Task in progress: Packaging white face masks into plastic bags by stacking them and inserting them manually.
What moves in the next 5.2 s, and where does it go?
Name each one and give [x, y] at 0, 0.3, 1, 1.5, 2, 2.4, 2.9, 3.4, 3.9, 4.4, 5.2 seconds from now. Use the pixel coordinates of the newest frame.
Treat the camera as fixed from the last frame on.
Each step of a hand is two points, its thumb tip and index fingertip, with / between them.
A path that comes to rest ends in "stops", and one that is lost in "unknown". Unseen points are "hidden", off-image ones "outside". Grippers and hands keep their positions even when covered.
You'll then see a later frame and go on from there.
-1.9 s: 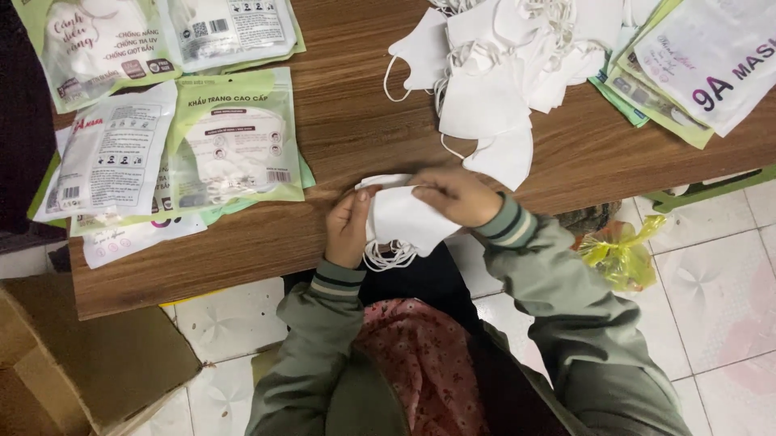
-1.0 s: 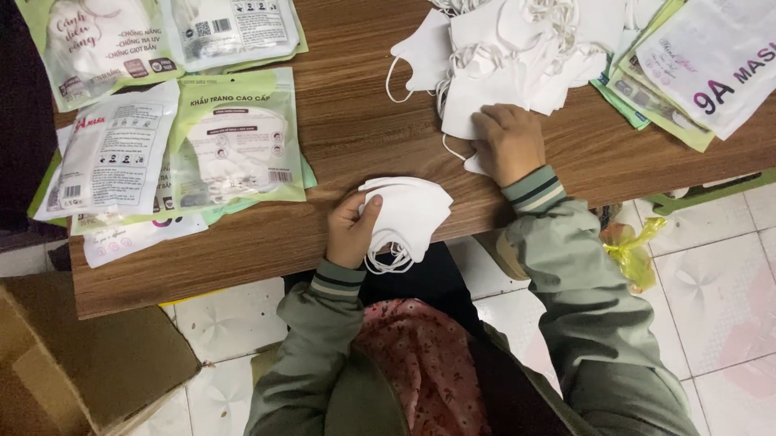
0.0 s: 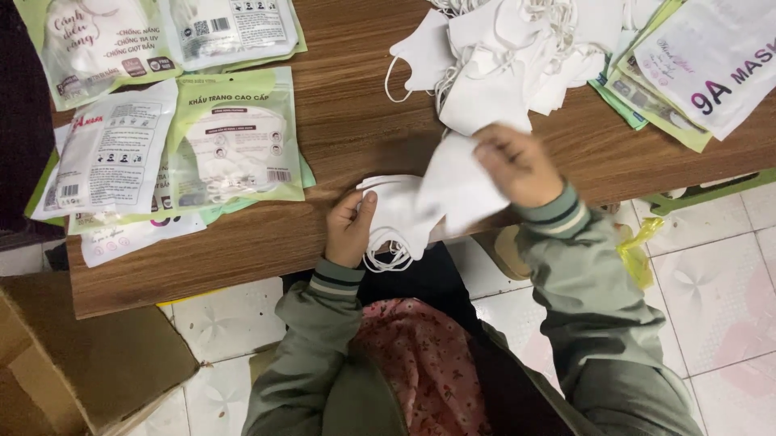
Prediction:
white face mask: [458, 184] [406, 221] hidden hidden hidden hidden hidden hidden hidden hidden hidden
white face mask: [484, 103] [484, 103] [476, 101] [482, 95] [440, 203] [402, 217] hidden hidden hidden hidden hidden
white face mask: hidden hidden hidden hidden [484, 101] [484, 101] [484, 101] [478, 100] [484, 89] [456, 164] [408, 212]
left hand: [368, 196]/[377, 194] [365, 192]/[380, 195] [377, 197]/[381, 194] [376, 198]/[381, 195] [374, 197]/[380, 197] [362, 191]/[381, 195] [376, 197]/[376, 187] [374, 199]/[369, 173] [387, 208]/[389, 197] [377, 200]/[379, 186] [374, 197]/[381, 193]
right hand: [478, 149]/[467, 145] [410, 189]/[401, 187] [471, 142]/[469, 117] [490, 125]/[480, 109] [459, 164]/[449, 160] [411, 184]/[402, 180] [456, 148]/[458, 133] [484, 140]/[475, 107] [493, 121]/[480, 100] [483, 140]/[475, 132] [453, 127]/[452, 116]

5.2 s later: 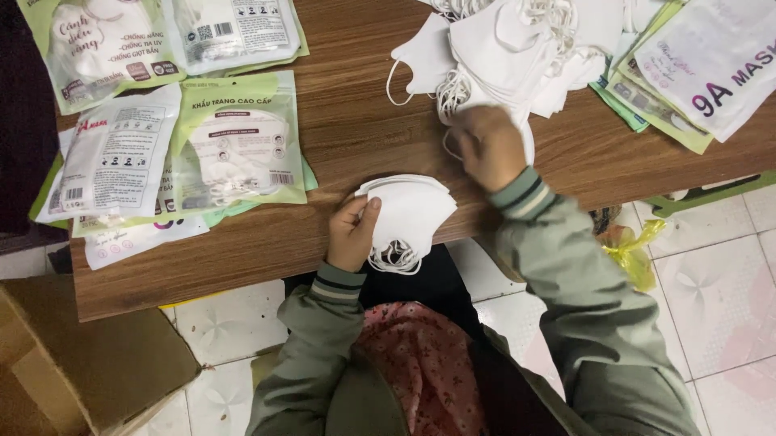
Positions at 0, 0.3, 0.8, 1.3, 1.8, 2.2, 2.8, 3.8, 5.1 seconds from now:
white face mask: [491, 51] [491, 51] [491, 51] [493, 40] [493, 44] [493, 47] [449, 100] [404, 206] hidden
left hand: [374, 200]/[382, 196] [376, 201]/[383, 208] [376, 201]/[385, 200] [376, 201]/[385, 204] [378, 201]/[385, 211] [377, 202]/[384, 207] [374, 199]/[378, 212] [376, 201]/[383, 196] [371, 196]/[373, 189]
right hand: [453, 130]/[452, 120] [490, 82]/[491, 65] [491, 86]/[496, 76] [495, 81]/[502, 85] [478, 86]/[477, 75] [465, 74]/[468, 12] [496, 79]/[509, 69] [493, 92]/[490, 63] [420, 195]/[426, 187]

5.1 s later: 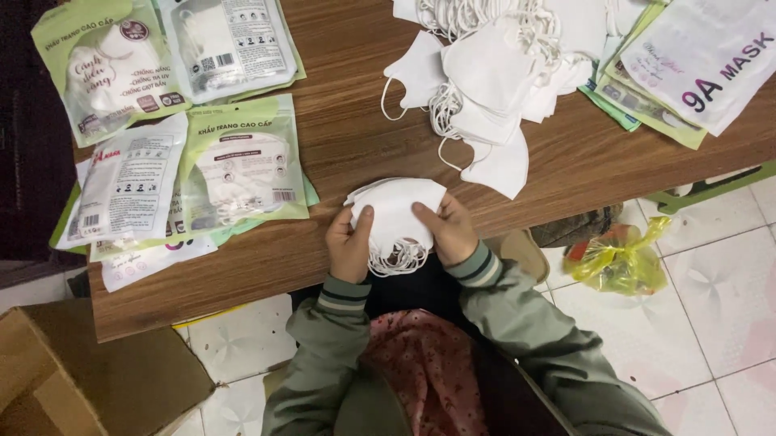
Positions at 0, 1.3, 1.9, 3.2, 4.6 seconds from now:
stack of white face masks: [395, 218] [399, 234] [396, 232] [378, 217] [376, 218]
left hand: [368, 205]/[371, 199] [346, 224]/[374, 201] [343, 225]/[376, 207] [361, 205]/[368, 193] [353, 202]/[376, 189]
right hand: [416, 202]/[422, 194] [400, 238]/[408, 212] [396, 232]/[403, 211] [415, 214]/[419, 175] [407, 213]/[402, 198]

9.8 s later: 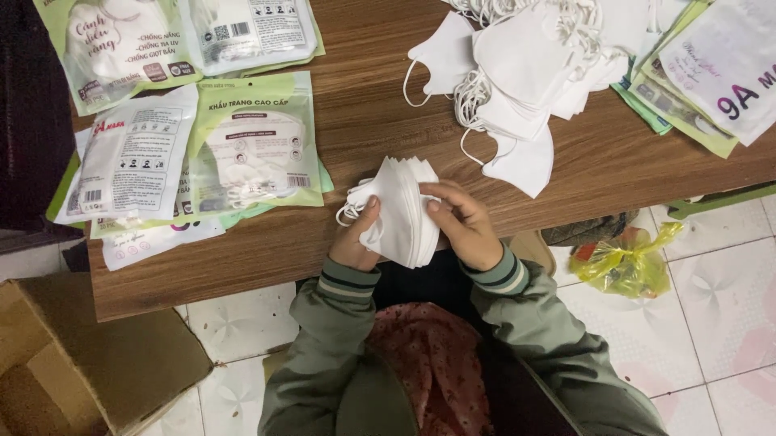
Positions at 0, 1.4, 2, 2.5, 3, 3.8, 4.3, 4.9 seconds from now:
stack of white face masks: [396, 210] [397, 210] [397, 210] [396, 210] [399, 211] [415, 213] [406, 202] [373, 193]
left hand: [380, 196]/[396, 183] [382, 196]/[395, 181] [379, 196]/[393, 180] [380, 196]/[395, 182] [383, 195]/[396, 180] [353, 213]/[380, 185] [406, 224]/[386, 190] [383, 211]/[372, 198]
right hand: [435, 204]/[424, 187] [429, 215]/[422, 194] [427, 216]/[422, 191] [429, 213]/[422, 191] [429, 209]/[420, 187] [444, 207]/[451, 177] [434, 211]/[457, 160] [624, 101]/[628, 86]

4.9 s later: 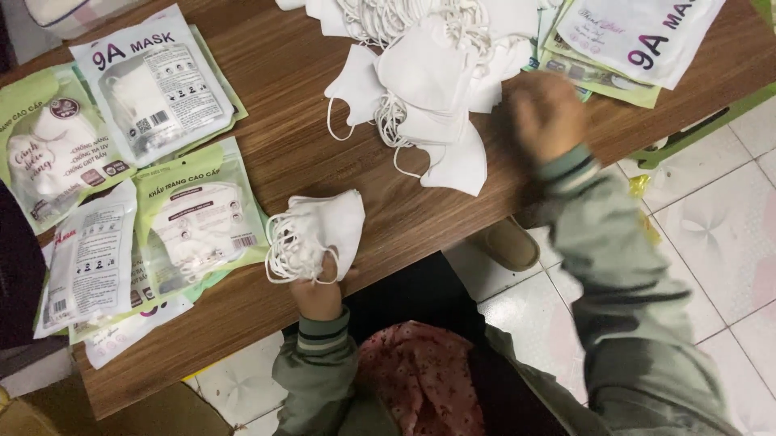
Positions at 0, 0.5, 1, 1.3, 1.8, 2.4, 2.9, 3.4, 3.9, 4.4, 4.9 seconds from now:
stack of white face masks: [319, 236] [319, 235] [322, 237] [320, 236] [318, 235] [301, 252] [267, 282] [391, 271] [479, 195] [483, 203] [489, 197]
white 9A MASK plastic bag: [643, 24] [653, 6] [655, 5] [654, 6] [653, 5] [490, 123] [315, 193] [315, 190] [316, 185] [321, 193] [316, 191]
left hand: [331, 251]/[320, 241] [333, 250]/[316, 238] [335, 252]/[324, 244] [334, 255]/[309, 248] [333, 251]/[318, 241] [318, 266]/[277, 260] [295, 288]/[288, 289] [385, 295]/[391, 276] [393, 231]/[357, 198] [362, 240]/[361, 244] [349, 234]/[349, 239]
right hand: [521, 92]/[521, 77] [576, 51]/[595, 40] [593, 49]/[600, 52] [589, 57]/[600, 53] [596, 79]/[604, 51] [475, 115]/[483, 41] [293, 188]/[295, 159] [399, 303]/[375, 274] [469, 200]/[470, 174] [477, 209]/[473, 175] [484, 213]/[480, 176]

